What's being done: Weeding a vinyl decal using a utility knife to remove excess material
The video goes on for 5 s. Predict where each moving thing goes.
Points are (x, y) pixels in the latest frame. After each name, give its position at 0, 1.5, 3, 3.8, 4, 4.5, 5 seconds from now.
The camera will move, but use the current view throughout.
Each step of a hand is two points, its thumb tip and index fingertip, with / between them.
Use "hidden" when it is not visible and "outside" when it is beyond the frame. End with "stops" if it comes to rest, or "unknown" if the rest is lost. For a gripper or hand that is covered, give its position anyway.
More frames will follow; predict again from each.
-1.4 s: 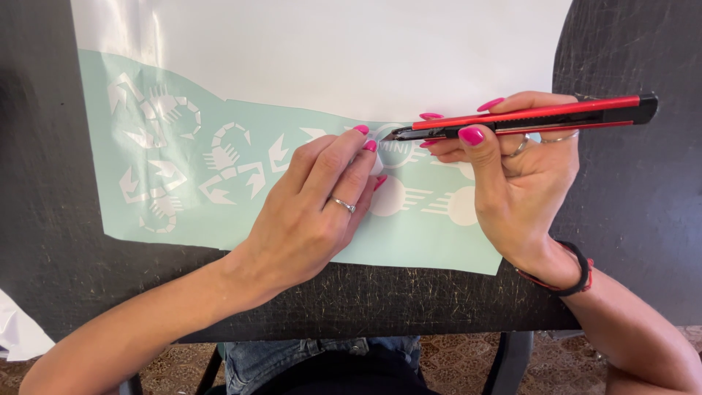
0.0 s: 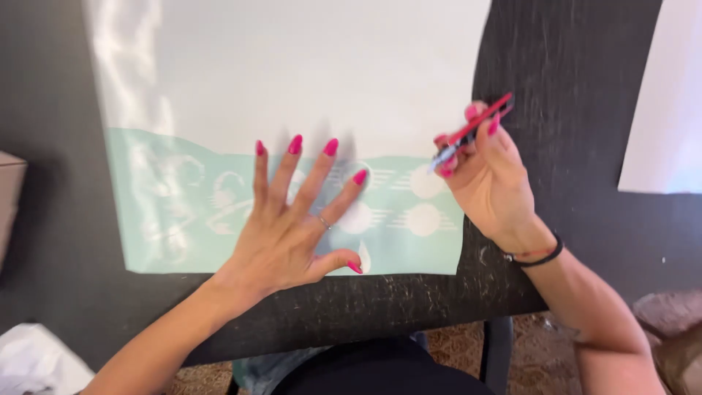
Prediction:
red and black utility knife: (473, 129) (539, 115) hidden (425, 130) (454, 134) (506, 119) (482, 125)
white and mint vinyl decal sheet: (291, 121) hidden (255, 269) (308, 167) (316, 170) (328, 160) (309, 166)
right hand: (483, 124)/(469, 122) (560, 106)/(545, 117) (472, 151)/(453, 140) (474, 111)/(448, 109) (477, 125)/(456, 125) (516, 114)/(541, 93) (478, 114)/(491, 110)

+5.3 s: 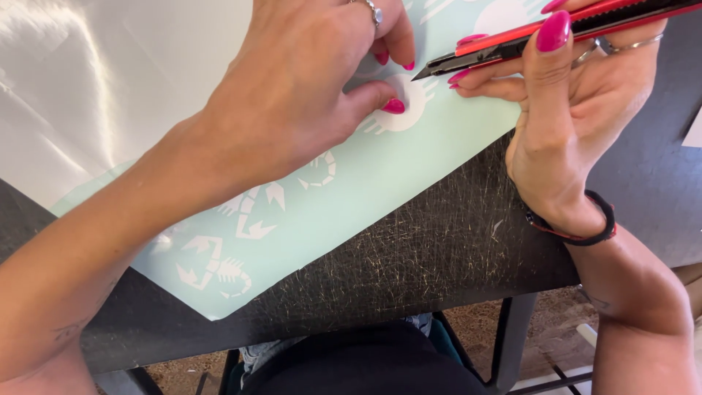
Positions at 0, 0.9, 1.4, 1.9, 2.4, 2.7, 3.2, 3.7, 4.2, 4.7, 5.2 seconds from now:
red and black utility knife: (548, 33) (542, 40) (553, 44) (478, 194) (479, 189) (480, 192) outside outside outside outside outside
left hand: (401, 101)/(391, 74) (404, 101)/(392, 76) (406, 106)/(391, 85) (384, 78)/(386, 87) (383, 76)/(385, 88) (398, 78)/(392, 80) (399, 78)/(399, 87) (382, 68)/(402, 85) (385, 71)/(396, 87) (398, 65)/(395, 79) (393, 73)/(390, 94)
right hand: (540, 19)/(566, 8) (545, 16)/(573, 12) (560, 26)/(588, 15) (452, 201)/(460, 189) (452, 197)/(456, 185) (463, 203)/(464, 194) outside outside outside outside outside

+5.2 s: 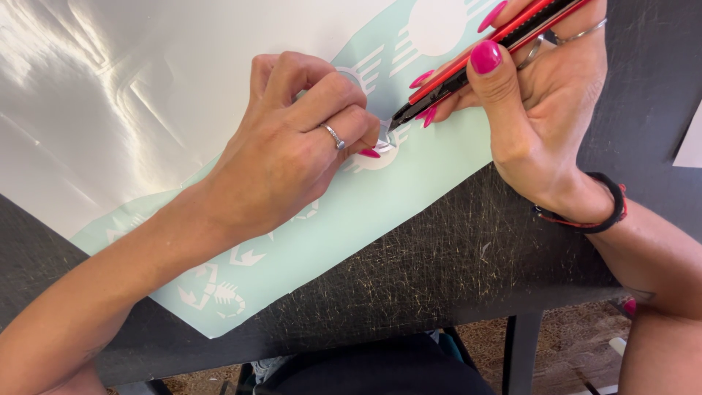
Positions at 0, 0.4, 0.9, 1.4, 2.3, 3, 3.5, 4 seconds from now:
right hand: (479, 43)/(523, 23) (477, 43)/(516, 21) (480, 42)/(522, 23) (467, 50)/(498, 29) (468, 44)/(499, 22) (472, 43)/(508, 21) (469, 48)/(500, 29) (465, 48)/(501, 30)

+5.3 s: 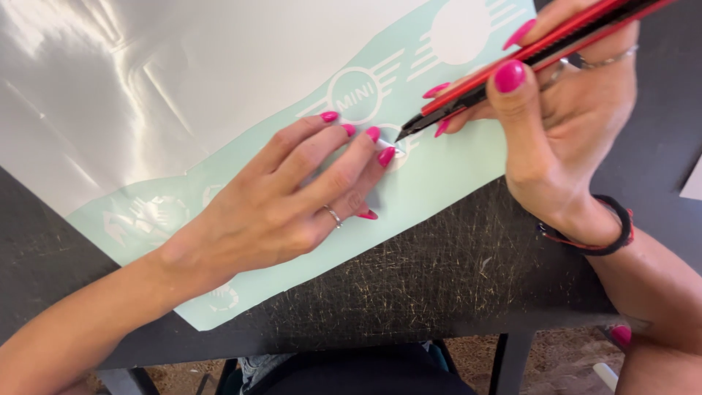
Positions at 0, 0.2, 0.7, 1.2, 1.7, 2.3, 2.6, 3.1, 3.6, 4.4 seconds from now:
red and black utility knife: (532, 60) (524, 57) (522, 64) (518, 66) (517, 64) (516, 65) (529, 61) (573, 39) (551, 51) (532, 56)
small round white vinyl piece: (391, 151) (387, 149) (388, 152) (385, 153) (386, 154) (385, 155) (387, 156) (402, 159) stops
left hand: (383, 193)/(385, 149) (371, 179)/(388, 148) (378, 199)/(373, 148) (377, 199)/(374, 152) (378, 197)/(376, 152) (374, 188)/(378, 152) (373, 179)/(377, 156) (386, 131)/(385, 139) (381, 140)/(378, 146) (381, 135)/(381, 136)
right hand: (503, 57)/(525, 40) (498, 59)/(531, 38) (492, 61)/(529, 39) (488, 67)/(521, 36) (491, 62)/(523, 32) (486, 62)/(519, 37) (489, 62)/(520, 43) (506, 60)/(539, 35) (500, 59)/(538, 33) (486, 60)/(534, 25)

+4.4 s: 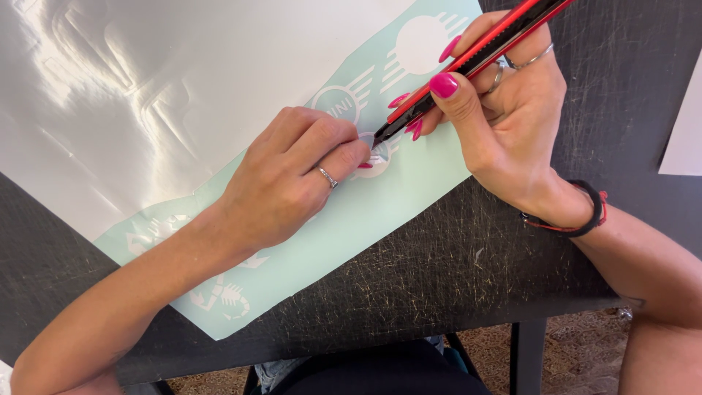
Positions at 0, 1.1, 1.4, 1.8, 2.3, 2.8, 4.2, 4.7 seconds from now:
red and black utility knife: (474, 64) (477, 61) (471, 65) (470, 67) (468, 67) (465, 69) stops
small round white vinyl piece: (374, 162) (373, 165) (373, 165) (373, 164) (370, 168) (368, 164) (365, 172) (364, 173)
left hand: (358, 143)/(358, 144) (358, 145)/(354, 151) (356, 142)/(355, 151) (357, 148)/(354, 153) (349, 152)/(353, 160) (345, 138)/(356, 154) (338, 150)/(343, 167) (345, 163)/(349, 166)
right hand: (436, 70)/(471, 38) (444, 66)/(474, 44) (437, 72)/(470, 46) (436, 72)/(469, 44) (435, 73)/(466, 49) (432, 77)/(466, 48) (424, 79)/(459, 42) (426, 80)/(460, 46)

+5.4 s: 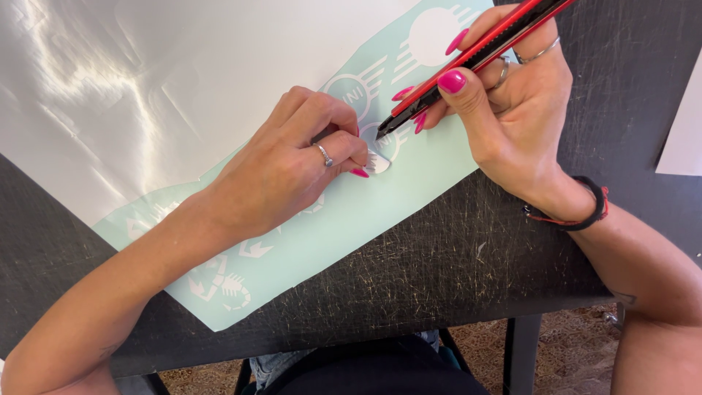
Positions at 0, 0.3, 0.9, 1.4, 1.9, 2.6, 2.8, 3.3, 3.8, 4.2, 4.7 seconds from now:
right hand: (446, 68)/(480, 37) (445, 65)/(479, 33) (442, 73)/(476, 41) (445, 72)/(477, 44) (444, 77)/(475, 46) (437, 78)/(476, 42) (438, 81)/(472, 48) (442, 81)/(476, 47) (438, 80)/(472, 49) (437, 78)/(472, 46) (443, 75)/(474, 45)

